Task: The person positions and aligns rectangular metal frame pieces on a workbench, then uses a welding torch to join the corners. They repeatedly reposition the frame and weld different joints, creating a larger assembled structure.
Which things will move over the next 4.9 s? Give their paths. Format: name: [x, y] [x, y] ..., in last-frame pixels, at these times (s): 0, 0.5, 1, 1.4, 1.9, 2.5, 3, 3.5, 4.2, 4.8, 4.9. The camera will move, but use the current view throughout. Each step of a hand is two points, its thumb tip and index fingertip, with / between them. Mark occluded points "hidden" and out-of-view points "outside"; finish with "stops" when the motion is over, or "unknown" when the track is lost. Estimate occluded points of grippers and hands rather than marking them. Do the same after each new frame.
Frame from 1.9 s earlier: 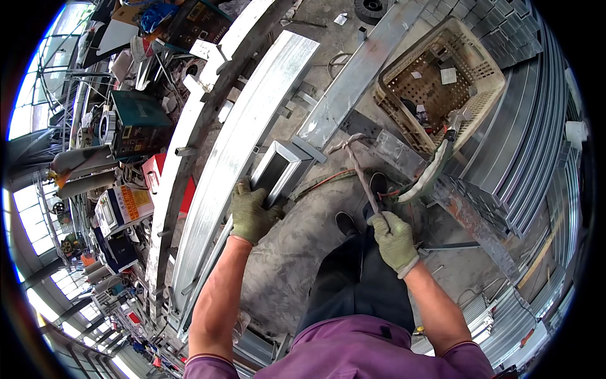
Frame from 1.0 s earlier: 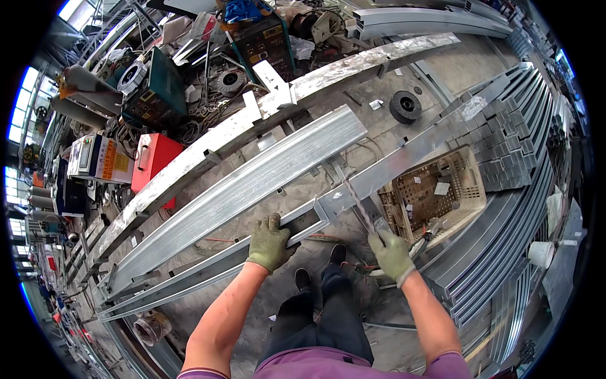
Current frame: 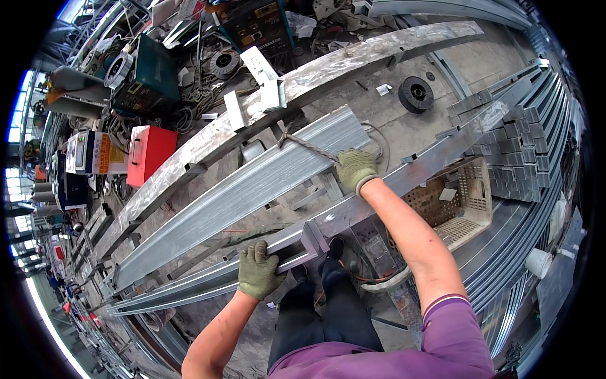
claw hammer with thin dark handle: [310, 147] [295, 173] [302, 171] [302, 171] [302, 171] hidden hidden hidden hidden hidden hidden
silver welding torch with hose: [431, 242] [431, 242] [431, 242] [438, 239] hidden hidden hidden hidden [117, 276] [123, 266] [126, 266]
long narrow rectangular metal frame: [204, 283] [194, 284] [196, 291] [197, 285] [190, 275] [185, 283] stops
left hand: [283, 271]/[275, 261] [276, 273]/[268, 262] [280, 272]/[273, 260] [293, 269]/[284, 249] [307, 250]/[299, 231] [221, 334]/[216, 329] [208, 347]/[209, 346] [229, 363]/[238, 362] [170, 345]/[173, 346] [115, 302]/[112, 299] [115, 292]/[112, 288]
right hand: [339, 163]/[342, 159] [320, 175]/[322, 167] [423, 232]/[433, 231] [416, 234]/[421, 233] [422, 209]/[428, 203] [318, 269]/[332, 251] [169, 265]/[175, 258] [145, 262]/[149, 258] [138, 281]/[143, 278] [141, 271]/[147, 271] [144, 271]/[150, 270]

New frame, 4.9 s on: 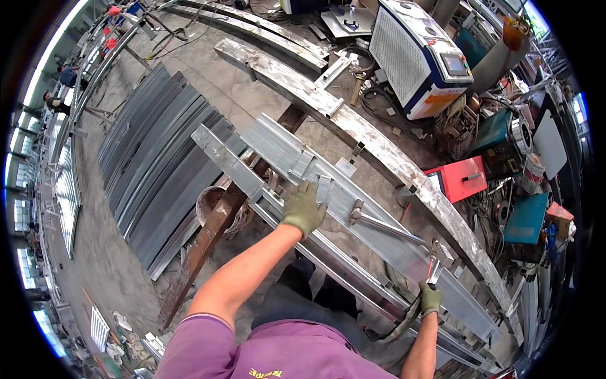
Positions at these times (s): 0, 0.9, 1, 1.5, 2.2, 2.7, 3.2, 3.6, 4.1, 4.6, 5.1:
ball-peen hammer with steel handle: [383, 226] [383, 226] [383, 226] [383, 226] [383, 226] [383, 226] [383, 226] [387, 226] [284, 197] [285, 199] [270, 195]
silver welding torch with hose: [433, 268] [428, 248] [428, 246] [426, 255] stops
short metal tube piece: [324, 189] [323, 181] [330, 190] [254, 189] [267, 198] [270, 196] [266, 197] [266, 198] [270, 198] stops
long narrow rectangular metal frame: [365, 286] [365, 286] [365, 286] [365, 286] [352, 267] [344, 265] stops
left hand: [323, 204]/[314, 183] [331, 202]/[326, 185] [332, 200]/[324, 188] [257, 197]/[251, 192] [275, 207]/[266, 196] [272, 209]/[264, 197] [268, 205]/[261, 198] [271, 206]/[260, 199] [274, 204]/[263, 199] [282, 207]/[268, 196] [281, 204]/[262, 193]
right hand: [421, 283]/[424, 289] [407, 257]/[421, 243] [406, 255]/[419, 241] [374, 238]/[383, 224] [309, 240]/[314, 223] [310, 239]/[313, 227] [330, 229]/[335, 220] [385, 229]/[389, 221] [300, 206]/[301, 195] [299, 208]/[302, 197] [286, 206]/[288, 190]

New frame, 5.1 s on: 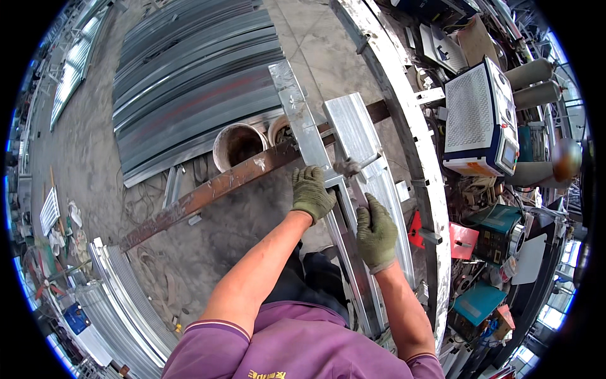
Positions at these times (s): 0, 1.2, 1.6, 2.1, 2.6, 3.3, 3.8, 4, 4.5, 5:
ball-peen hammer with steel handle: [361, 196] [375, 199] [372, 231] [364, 223] [357, 225] [365, 231] [356, 231] [355, 231] [360, 227] [397, 221]
left hand: [332, 191]/[319, 169] [335, 203]/[315, 175] [331, 198]/[319, 175] [331, 198]/[318, 175] [330, 196]/[323, 176] [333, 198]/[326, 177] stops
right hand: [362, 210]/[368, 194] [375, 214]/[378, 205] [371, 243]/[376, 234] [364, 234]/[371, 221] [360, 240]/[366, 230] [365, 244]/[370, 233] [358, 246]/[364, 235] [357, 245]/[363, 236] [364, 240]/[369, 230] [395, 231]/[403, 227]

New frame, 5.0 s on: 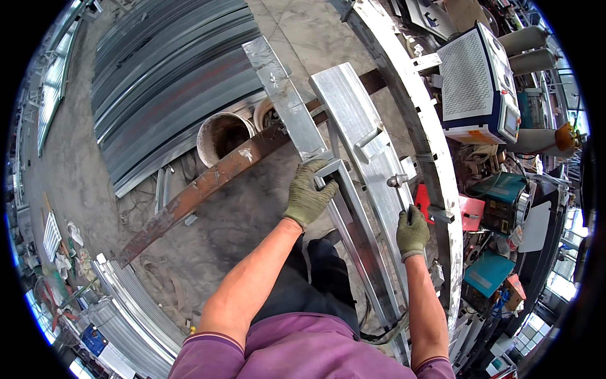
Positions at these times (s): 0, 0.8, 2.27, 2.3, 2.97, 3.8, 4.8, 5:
silver welding torch with hose: [436, 277] [436, 277] [431, 276] [432, 276] [375, 273] [349, 233] stops
short metal tube piece: [328, 170] [326, 171] [309, 158] [307, 157] [328, 169] [333, 172] stops
left hand: [334, 185]/[324, 163] [334, 185]/[325, 163] [315, 173]/[308, 152] [313, 173]/[307, 151] [334, 185]/[325, 163] [338, 193]/[329, 168] stops
right hand: [403, 213]/[411, 207] [340, 191]/[341, 159] [421, 278]/[420, 281] [422, 279]/[421, 282] [346, 290]/[360, 276] [320, 250]/[332, 243] [317, 243]/[330, 238] [318, 249]/[334, 235]

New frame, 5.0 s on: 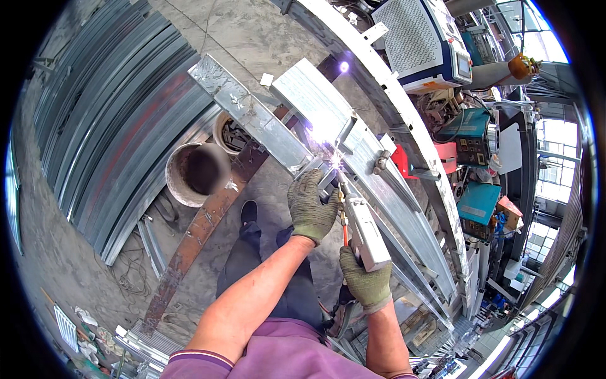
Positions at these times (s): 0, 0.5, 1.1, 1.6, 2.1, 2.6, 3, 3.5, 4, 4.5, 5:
silver welding torch with hose: [365, 230] [365, 231] [364, 233] [364, 235] [363, 239] [373, 254] [382, 258] [380, 267] [367, 271] [353, 281] [355, 280]
left hand: [336, 194]/[320, 171] [337, 192]/[323, 167] [336, 195]/[320, 168] [335, 192]/[322, 168] [334, 191]/[322, 168] [337, 195]/[318, 171] [319, 190]/[306, 173] [301, 181]/[299, 172] [308, 235]/[315, 215] [286, 219]/[297, 197] [290, 250]/[290, 231]
right hand: [344, 255]/[353, 237] [342, 253]/[351, 243] [342, 255]/[350, 246] [343, 256]/[350, 249] [342, 263]/[351, 247] [350, 275]/[358, 265] [364, 278]/[370, 270] [362, 287]/[369, 276] [339, 286]/[345, 281] [327, 292]/[336, 287] [330, 294]/[340, 286]

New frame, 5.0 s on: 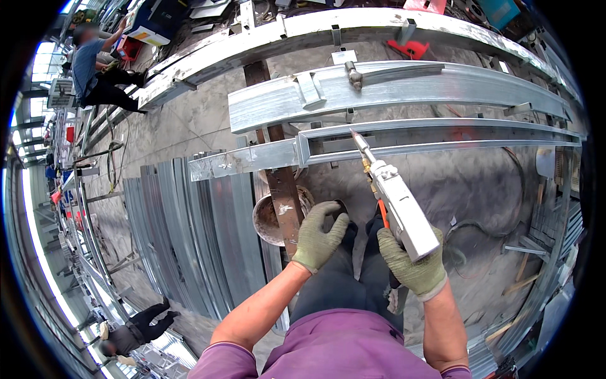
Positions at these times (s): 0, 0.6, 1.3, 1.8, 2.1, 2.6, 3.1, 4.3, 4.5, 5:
silver welding torch with hose: [401, 208] [302, 220] [267, 239] [271, 170] [278, 143] [281, 144] [263, 193] [214, 220] [246, 216] [285, 225]
left hand: [345, 221]/[339, 205] [334, 258]/[336, 238] [305, 253]/[307, 247] [311, 182]/[305, 186] [316, 155]/[311, 161] [317, 155]/[312, 158] [301, 200]/[299, 204] [229, 254]/[247, 228] [255, 259]/[257, 236] [280, 265]/[279, 233]
right hand: [382, 240]/[388, 225] [327, 246]/[313, 218] [334, 164]/[336, 154] [334, 164]/[336, 154] [336, 162]/[337, 158] [334, 165]/[337, 159] [336, 174]/[324, 147] [333, 165]/[337, 155] stops

